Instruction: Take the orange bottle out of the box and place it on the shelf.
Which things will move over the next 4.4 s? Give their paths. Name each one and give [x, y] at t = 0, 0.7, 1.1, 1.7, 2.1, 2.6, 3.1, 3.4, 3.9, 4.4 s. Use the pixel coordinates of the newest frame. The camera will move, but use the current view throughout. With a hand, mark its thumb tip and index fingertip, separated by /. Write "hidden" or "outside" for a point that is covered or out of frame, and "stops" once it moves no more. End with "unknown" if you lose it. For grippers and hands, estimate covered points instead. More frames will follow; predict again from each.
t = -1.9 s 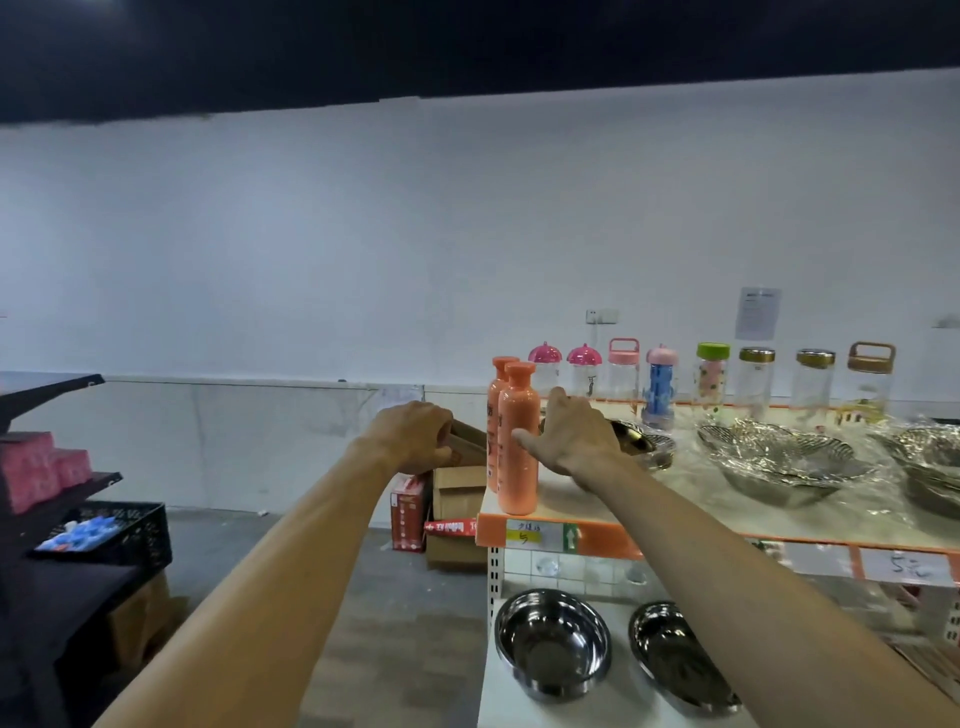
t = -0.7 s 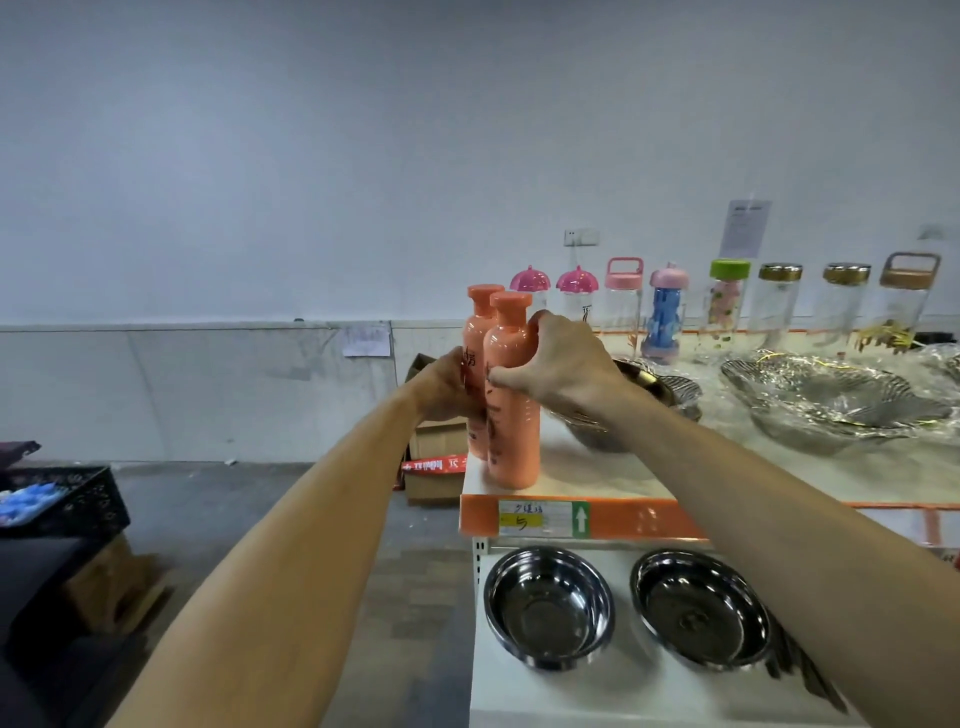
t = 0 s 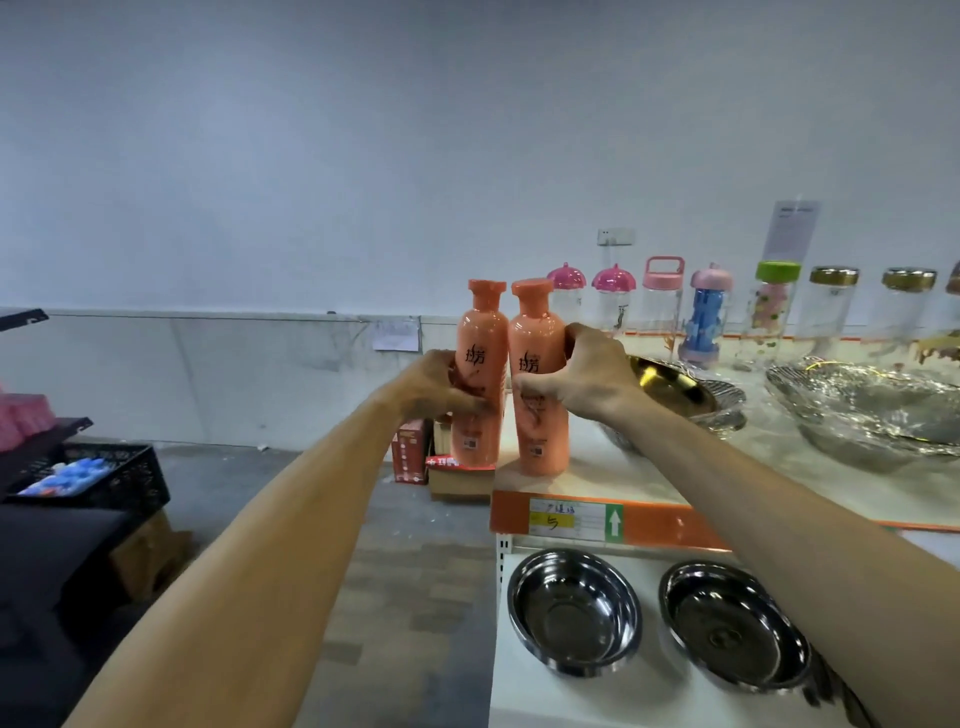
orange shampoo bottle: [480, 378] [172, 420] [45, 438] [130, 347] [169, 312] [175, 293] [181, 287] [178, 271] [141, 269] [104, 265]
orange shampoo bottle: [538, 380] [279, 403] [158, 406] [188, 341] [215, 306] [219, 291] [214, 282] [211, 271] [175, 267] [138, 264]
left hand: [493, 411]/[486, 384] [202, 439]/[181, 386] [77, 450]/[44, 389] [149, 351]/[126, 317] [184, 314]/[164, 290] [187, 297]/[173, 277] [191, 288]/[178, 275] [189, 273]/[173, 263] [151, 271]/[133, 261] [115, 267]/[96, 257]
right hand: [510, 377]/[540, 350] [241, 414]/[275, 375] [119, 416]/[155, 375] [164, 342]/[182, 320] [198, 304]/[208, 293] [206, 288]/[216, 279] [205, 278]/[212, 272] [204, 267]/[209, 261] [168, 264]/[172, 256] [133, 260]/[135, 253]

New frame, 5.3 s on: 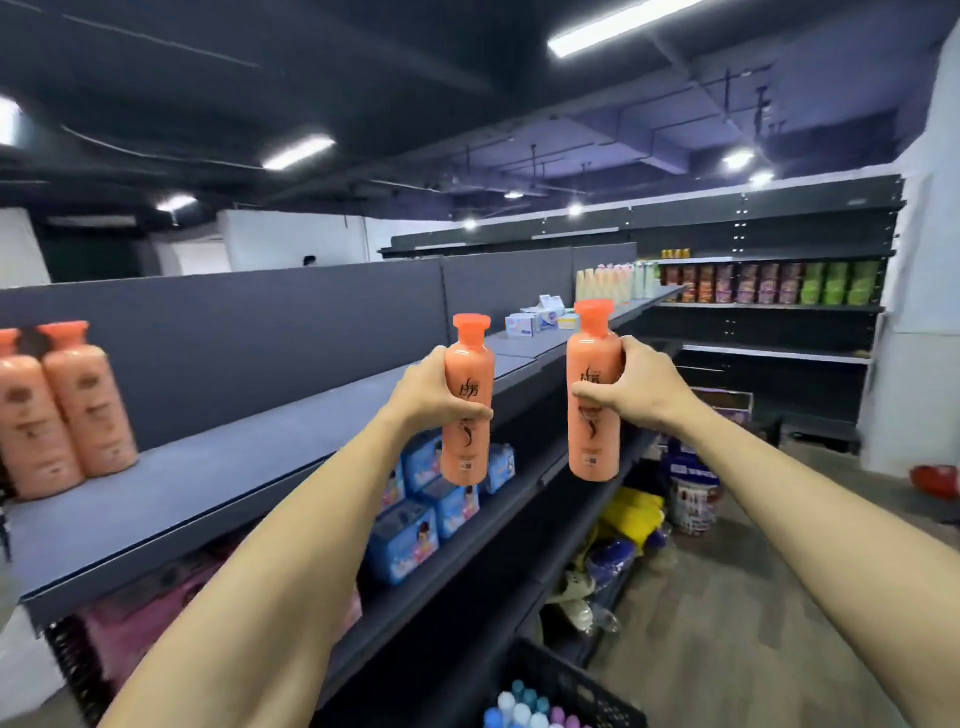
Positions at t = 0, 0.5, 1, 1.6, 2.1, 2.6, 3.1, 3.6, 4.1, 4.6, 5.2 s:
orange shampoo bottle: [466, 402] [314, 376] [160, 398] [22, 436] [26, 428] [34, 436] [33, 437] [26, 433] [25, 430] [26, 429] [28, 420]
orange shampoo bottle: [594, 393] [409, 359] [296, 363] [177, 397] [143, 408] [144, 408] [142, 408] [102, 410] stops
left hand: [490, 410]/[464, 372] [338, 378]/[307, 349] [205, 392]/[154, 377] [81, 424]/[31, 399] [76, 419]/[23, 398] [80, 429]/[38, 410] [89, 495]/[33, 502] [79, 492]/[33, 481] [78, 484]/[32, 477] [77, 483]/[29, 475] [69, 467]/[27, 465]
right hand: [571, 389]/[600, 365] [390, 354]/[410, 336] [280, 358]/[294, 342] [153, 391]/[170, 372] [116, 400]/[141, 381] [120, 403]/[141, 385] [135, 447]/[164, 418] [101, 446]/[125, 424] [93, 443]/[117, 421] [96, 445]/[116, 422] [114, 433]/[158, 415]

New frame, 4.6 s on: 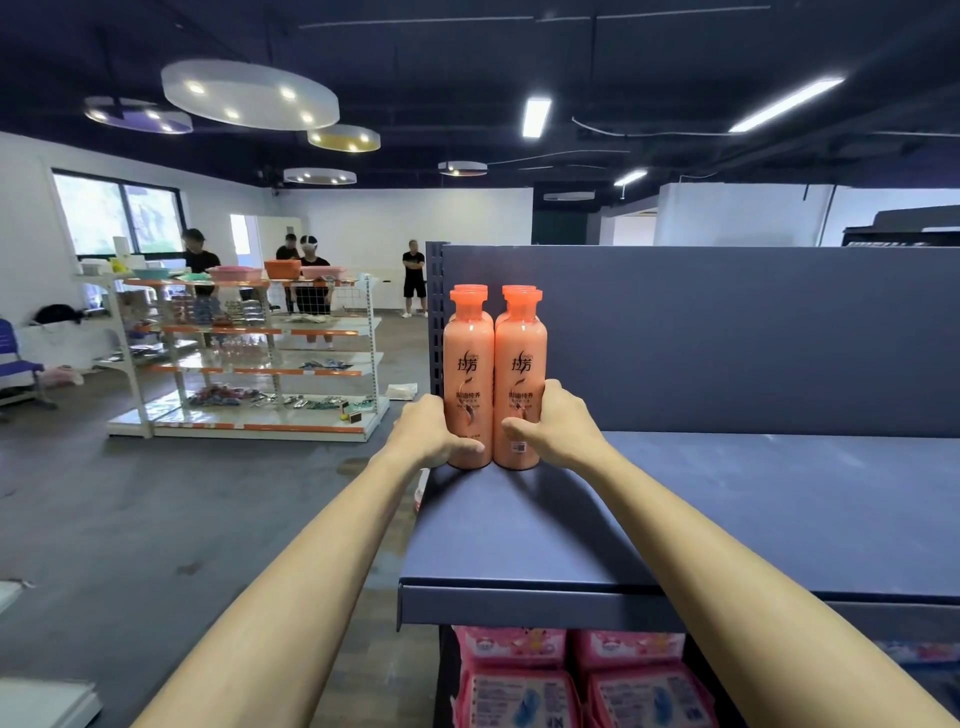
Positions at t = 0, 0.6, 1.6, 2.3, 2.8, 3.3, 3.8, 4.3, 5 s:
orange shampoo bottle: [468, 381] [478, 400] stops
left hand: [484, 452]/[458, 425] [480, 442]/[454, 425] outside outside outside outside outside outside outside
right hand: [507, 420]/[530, 399] [522, 424]/[566, 420] outside outside outside outside outside outside outside

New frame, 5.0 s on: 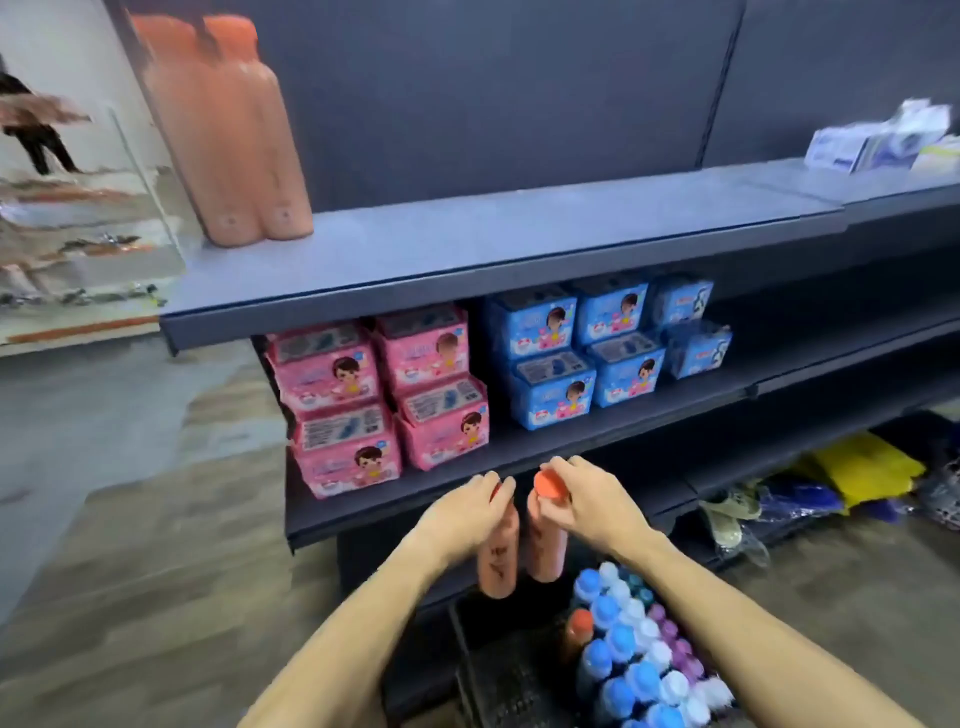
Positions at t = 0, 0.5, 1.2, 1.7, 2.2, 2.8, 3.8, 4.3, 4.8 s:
orange shampoo bottle: [498, 543] [429, 404] [253, 89] [258, 127] [270, 165] [269, 162] [204, 161] stops
orange shampoo bottle: [546, 530] [496, 391] [377, 97] [342, 145] [343, 162] [340, 157] [281, 152] [257, 151] [260, 151]
left hand: [489, 503]/[510, 465] [443, 307]/[443, 290] outside outside [245, 10]/outside [296, 134]/[200, 54] [248, 205]/[204, 196] [236, 200]/[188, 189] [237, 201]/[188, 190]
right hand: [538, 501]/[546, 478] [500, 305]/[494, 274] outside outside [294, 18]/outside [317, 182]/[363, 145] [275, 188]/[309, 178] [252, 183]/[289, 175] [253, 184]/[289, 174]

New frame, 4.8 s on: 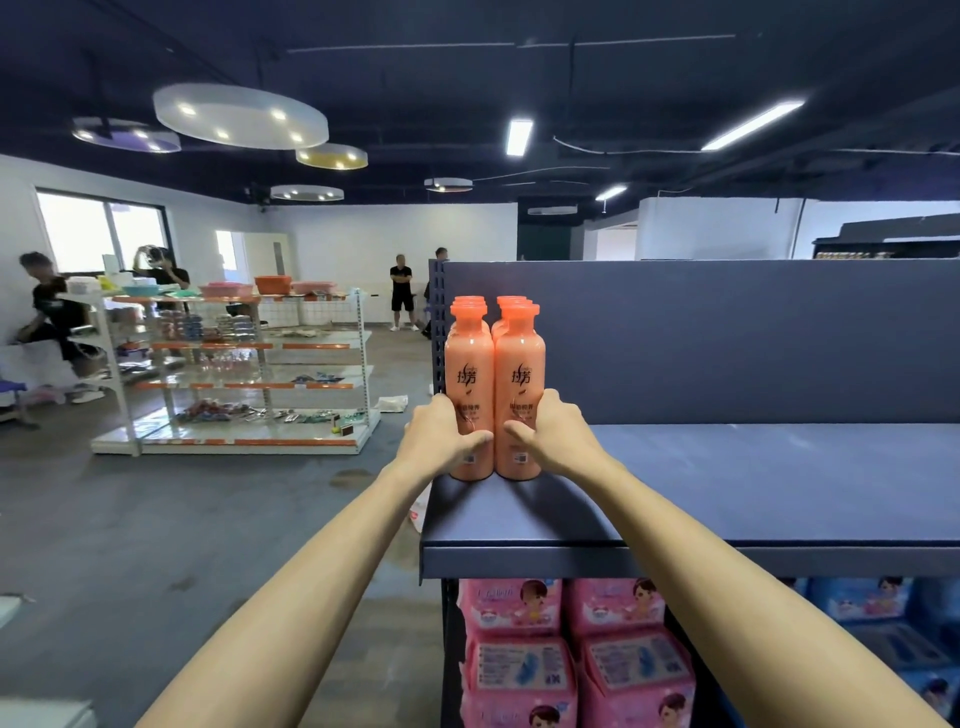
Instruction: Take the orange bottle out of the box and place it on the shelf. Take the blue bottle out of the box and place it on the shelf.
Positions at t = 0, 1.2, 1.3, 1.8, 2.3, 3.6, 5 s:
left hand: [491, 432]/[452, 415] [469, 455]/[447, 439] [469, 446]/[452, 431] [608, 435]/[606, 422] [949, 679]/[946, 661] outside outside
right hand: [508, 421]/[535, 411] [520, 454]/[551, 449] [525, 446]/[566, 441] [687, 446]/[714, 438] outside outside outside

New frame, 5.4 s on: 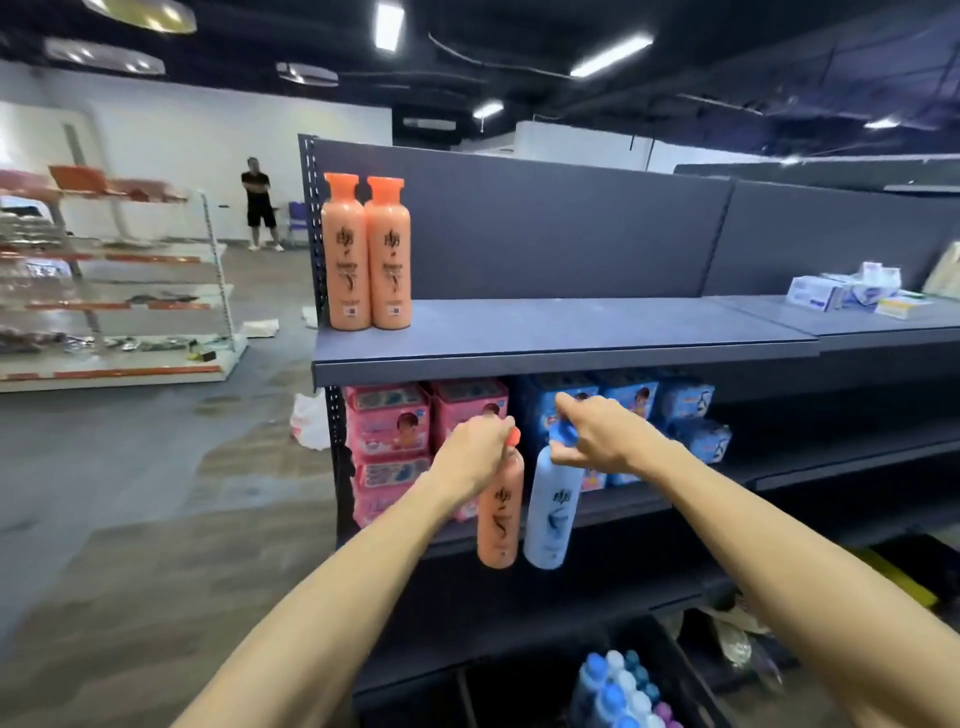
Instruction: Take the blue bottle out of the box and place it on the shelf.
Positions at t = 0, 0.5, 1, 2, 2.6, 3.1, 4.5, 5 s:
orange shampoo bottle: [499, 503] [456, 343] [393, 247] [380, 262] [365, 263] [344, 261] stops
blue shampoo bottle: [554, 498] [522, 336] [461, 267] [441, 269] [441, 271] [433, 266] [433, 266] [456, 264]
left hand: [509, 444]/[506, 440] [465, 241]/[460, 229] [400, 151]/[393, 136] [400, 211]/[371, 163] [390, 298]/[349, 296] [366, 295]/[328, 294] [373, 305]/[327, 299] [429, 289]/[421, 273]
right hand: [556, 448]/[574, 427] [519, 236]/[540, 227] [457, 167]/[473, 171] [423, 222]/[440, 177] [428, 305]/[455, 292] [425, 301]/[448, 288] [423, 300]/[450, 289] [446, 297]/[471, 288]

